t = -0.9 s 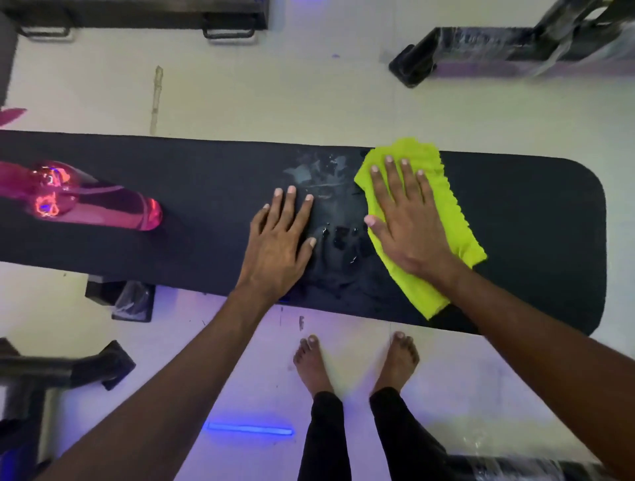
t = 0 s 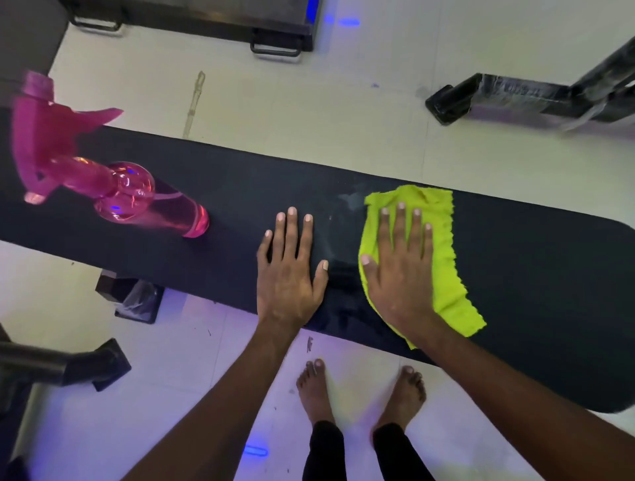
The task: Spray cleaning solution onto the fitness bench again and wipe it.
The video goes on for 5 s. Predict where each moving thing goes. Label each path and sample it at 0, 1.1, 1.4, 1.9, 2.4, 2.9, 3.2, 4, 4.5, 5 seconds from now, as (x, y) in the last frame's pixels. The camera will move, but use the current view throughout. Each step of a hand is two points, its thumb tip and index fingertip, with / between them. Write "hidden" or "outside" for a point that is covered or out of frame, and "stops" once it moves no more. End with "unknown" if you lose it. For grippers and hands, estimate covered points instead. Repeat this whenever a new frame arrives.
yellow-green cloth: (417, 264) (418, 298) (426, 279) (381, 241) (336, 230) (326, 233) (342, 273) (295, 272) (286, 266) (268, 268)
left hand: (317, 258)/(300, 217) (318, 257)/(300, 217) (319, 256)/(302, 216) (293, 285)/(262, 242) (284, 291)/(248, 254) (285, 290)/(248, 254) (253, 300)/(220, 265) (243, 311)/(218, 266) (231, 310)/(199, 264) (210, 299)/(184, 259)
right hand: (368, 253)/(391, 214) (382, 286)/(414, 257) (400, 254)/(430, 221) (344, 214)/(355, 172) (292, 220)/(284, 177) (282, 229)/(272, 189) (307, 277)/(318, 233) (253, 266)/(254, 221) (248, 262)/(238, 223) (233, 281)/(236, 236)

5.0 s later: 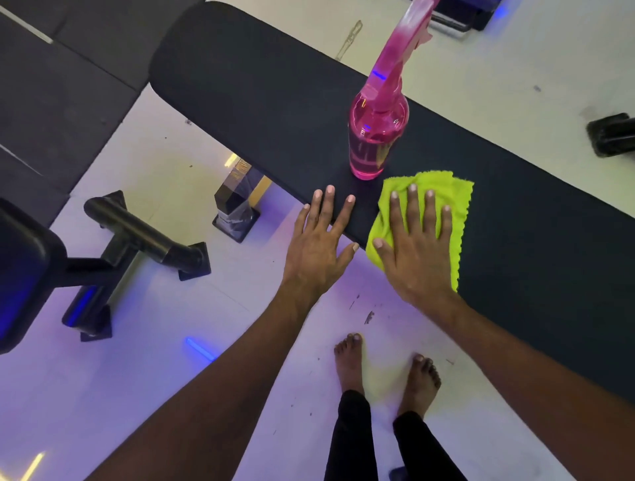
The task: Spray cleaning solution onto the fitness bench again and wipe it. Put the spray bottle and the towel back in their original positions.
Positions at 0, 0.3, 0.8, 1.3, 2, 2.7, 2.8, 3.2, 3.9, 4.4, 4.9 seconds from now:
pink spray bottle: (380, 109) (380, 109) (380, 109) (380, 109) (380, 109) (380, 109) (380, 109) (380, 109) (380, 109) outside hidden
yellow-green cloth: (423, 234) (435, 251) (470, 269) (482, 252) (493, 231) (513, 235) (533, 230) (519, 238) (460, 205) (415, 129) hidden
left hand: (353, 241)/(345, 197) (353, 245)/(346, 197) (360, 241)/(346, 197) (372, 242)/(354, 199) (428, 229)/(417, 221) (481, 220)/(455, 212) (491, 214)/(475, 201) (469, 231)/(475, 215) (433, 85)/(383, 4) outside unknown
right hand: (383, 234)/(403, 194) (400, 239)/(440, 210) (445, 249)/(484, 219) (466, 223)/(500, 192) (544, 225)/(549, 217) (549, 232)/(568, 220) (580, 232)/(601, 205) (552, 250)/(564, 242) (469, 185)/(474, 177) (428, 104)/(426, 90) unknown

